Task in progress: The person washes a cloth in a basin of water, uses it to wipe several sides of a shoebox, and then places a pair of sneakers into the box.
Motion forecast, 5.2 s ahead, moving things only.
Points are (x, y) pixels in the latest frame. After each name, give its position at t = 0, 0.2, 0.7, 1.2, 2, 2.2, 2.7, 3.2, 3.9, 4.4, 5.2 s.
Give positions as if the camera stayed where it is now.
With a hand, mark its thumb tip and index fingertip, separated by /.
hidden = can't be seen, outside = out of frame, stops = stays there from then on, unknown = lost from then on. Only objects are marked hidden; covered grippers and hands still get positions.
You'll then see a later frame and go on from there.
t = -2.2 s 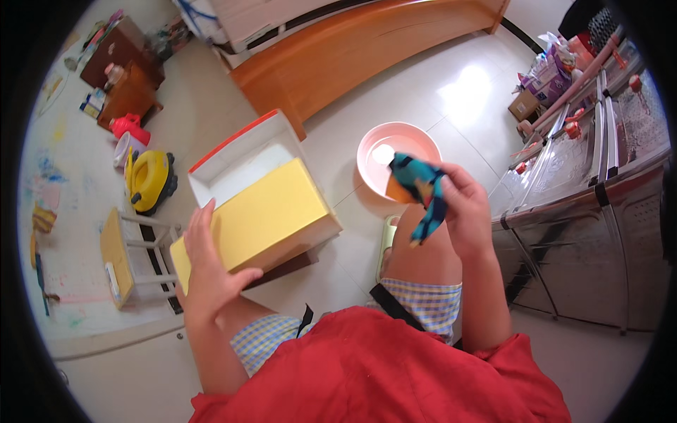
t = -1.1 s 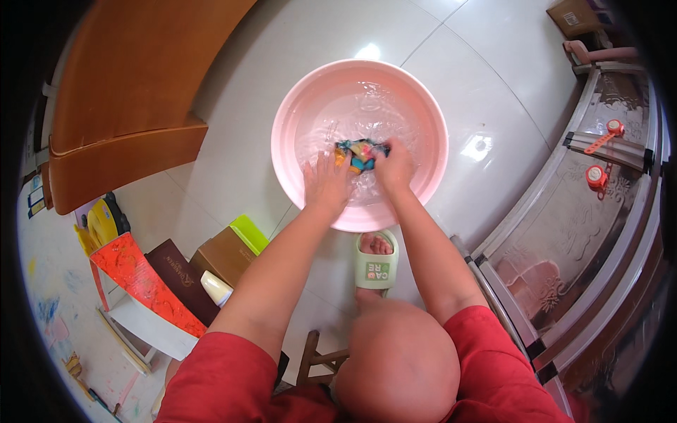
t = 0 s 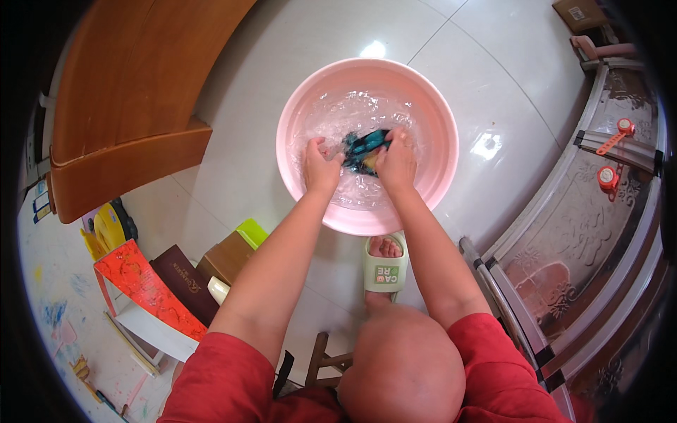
teal and black checkered cloth: (365, 151) (359, 147) (366, 146) (370, 156) (364, 157) (357, 159) (371, 155) (369, 151) (359, 158) (367, 157) (378, 157)
left hand: (341, 153)/(327, 135) (342, 127)/(361, 133) (344, 143)/(343, 134) (357, 149)/(349, 145) (351, 163)/(349, 145) (351, 140)/(358, 139) (340, 169)/(349, 150) (338, 163)/(337, 148) (342, 161)/(350, 142) (342, 169)/(350, 143) (369, 154)/(364, 158)
right hand: (383, 147)/(391, 136) (359, 158)/(364, 148) (380, 143)/(392, 141) (390, 142)/(398, 140) (382, 155)/(387, 143) (370, 158)/(376, 147) (388, 154)/(392, 148) (390, 146)/(393, 139) (365, 147)/(376, 139) (384, 151)/(387, 150) (365, 142)/(363, 125)

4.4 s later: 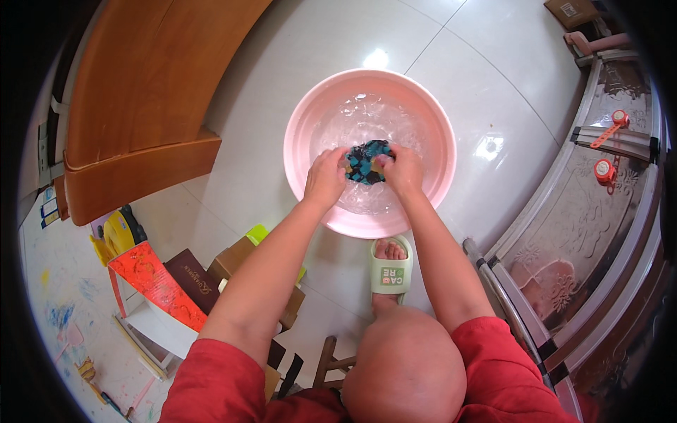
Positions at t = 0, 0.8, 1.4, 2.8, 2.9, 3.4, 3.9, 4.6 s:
teal and black checkered cloth: (367, 163) (377, 163) (387, 152) (358, 154) (363, 158) (385, 163) (369, 152) (357, 155)
left hand: (343, 176)/(350, 151) (368, 160)/(364, 164) (419, 181)/(379, 149) (357, 144)/(350, 138) (360, 148)/(354, 139) (366, 168)/(359, 158) (348, 166)/(357, 146) (345, 162)/(334, 139)
right hand: (383, 157)/(387, 156) (363, 148)/(361, 133) (369, 132)/(367, 161) (376, 152)/(377, 137) (370, 156)/(377, 134) (385, 141)/(391, 132) (370, 152)/(390, 124) (376, 161)/(381, 159)

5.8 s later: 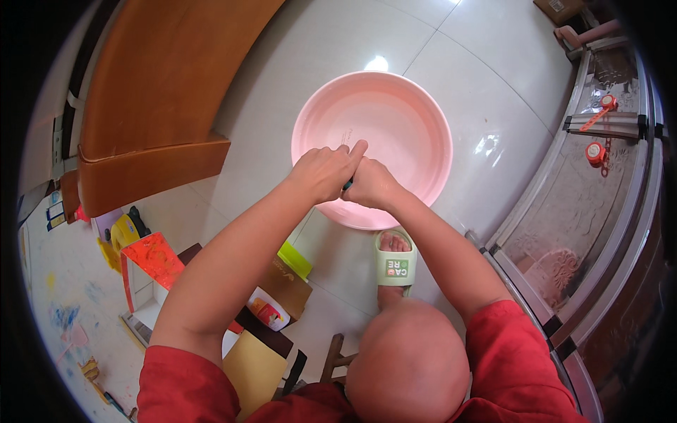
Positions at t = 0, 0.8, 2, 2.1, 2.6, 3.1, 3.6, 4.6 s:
teal and black checkered cloth: (348, 182) (350, 173) (351, 168) (347, 160) (350, 133) (378, 131) (338, 122) outside
yellow shoebox with orange lid: (248, 370) (248, 370) (248, 370) (248, 370) (248, 370) (248, 370) (248, 370) (201, 362)
left hand: (334, 182)/(353, 154) (336, 167)/(336, 162) (355, 192)/(346, 181) (345, 186)/(341, 179) (355, 160)/(345, 153) (350, 134)/(345, 125) (324, 143)/(295, 108) outside/(159, 404)
right hand: (346, 196)/(348, 187) (343, 192)/(351, 185) (353, 166)/(361, 162) (350, 164)/(355, 157) (355, 143)/(352, 117) (380, 116)/(387, 118) (326, 144)/(338, 94) outside

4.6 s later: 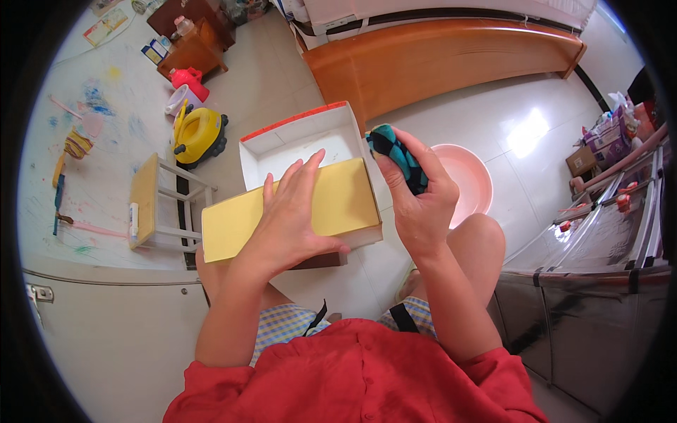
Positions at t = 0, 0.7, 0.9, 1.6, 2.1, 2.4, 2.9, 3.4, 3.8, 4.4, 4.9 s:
teal and black checkered cloth: (398, 159) (309, 208) (311, 202) (362, 208) (430, 222) (435, 220) (394, 216) (360, 206) (308, 211) (306, 194) (291, 181)
yellow shoebox with orange lid: (296, 206) (301, 210) (303, 212) (302, 206) (297, 203) (310, 209) (288, 191) (287, 222) (287, 223) (296, 214) (296, 216)
left hand: (346, 250)/(319, 156) (327, 247)/(296, 158) (322, 245)/(294, 161) (324, 245)/(300, 162) (364, 248)/(347, 145) (332, 231)/(317, 143) (252, 280)/(181, 226) (225, 303)/(189, 230) (220, 302)/(186, 231) (259, 277)/(195, 209) (261, 271)/(218, 206)
right hand: (378, 163)/(390, 135) (321, 243)/(306, 214) (302, 244)/(297, 211) (356, 233)/(359, 225) (436, 216)/(434, 201) (440, 213)/(438, 202) (408, 216)/(406, 186) (362, 189)/(367, 161) (308, 206)/(316, 188) (318, 222)/(303, 190) (290, 216)/(294, 169)

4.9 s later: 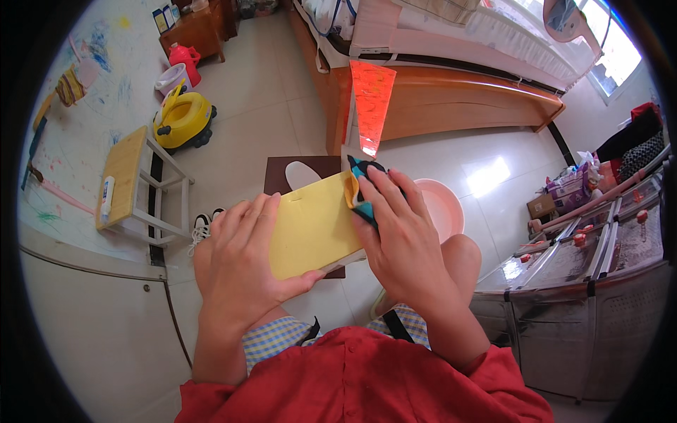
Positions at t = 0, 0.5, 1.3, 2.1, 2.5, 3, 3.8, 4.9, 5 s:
teal and black checkered cloth: (366, 190) (331, 216) (330, 222) (332, 232) (365, 214) (333, 256) (359, 211) (275, 248) (260, 268)
left hand: (307, 274)/(273, 199) (304, 272)/(276, 199) (302, 275)/(274, 198) (303, 274)/(274, 198) (302, 273)/(273, 197) (300, 270)/(276, 197) (301, 269)/(273, 195) (272, 276)/(224, 212) (272, 273)/(224, 211)
right hand: (358, 221)/(370, 180) (311, 257)/(310, 210) (320, 264)/(314, 221) (331, 268)/(321, 231) (368, 238)/(365, 210) (345, 278)/(332, 254) (341, 252)/(349, 212) (284, 291)/(267, 249) (286, 302)/(255, 270)

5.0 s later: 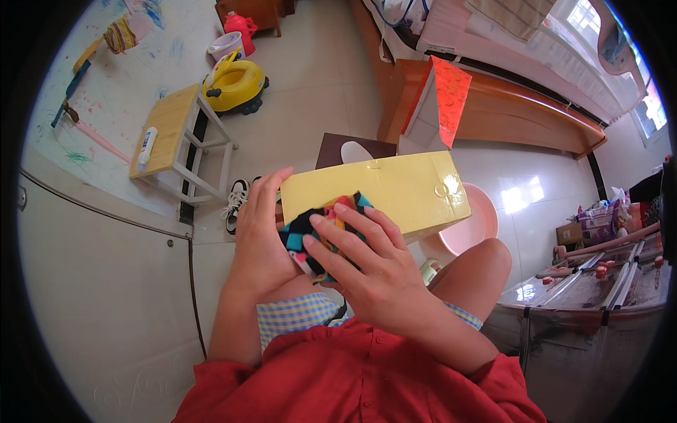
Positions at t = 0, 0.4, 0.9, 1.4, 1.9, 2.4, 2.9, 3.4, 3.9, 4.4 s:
teal and black checkered cloth: (322, 235) (387, 216) (314, 234) (296, 208) (306, 227) (304, 204) (342, 191) (376, 175) (315, 193) (326, 196)
left hand: (329, 243)/(291, 172) (333, 257)/(293, 175) (318, 239)/(278, 167) (329, 247)/(272, 163) (329, 234)/(275, 165) (333, 250)/(271, 167) (335, 255)/(279, 173) (332, 253)/(279, 173) (321, 225)/(280, 173) (330, 248)/(279, 173)
right hand: (339, 274)/(318, 236) (382, 246)/(384, 208) (318, 276)/(302, 235) (298, 232)/(289, 195) (310, 260)/(304, 220) (306, 227)/(309, 192) (316, 230)/(312, 191) (369, 203)/(367, 174) (310, 268)/(288, 226) (327, 251)/(316, 211)

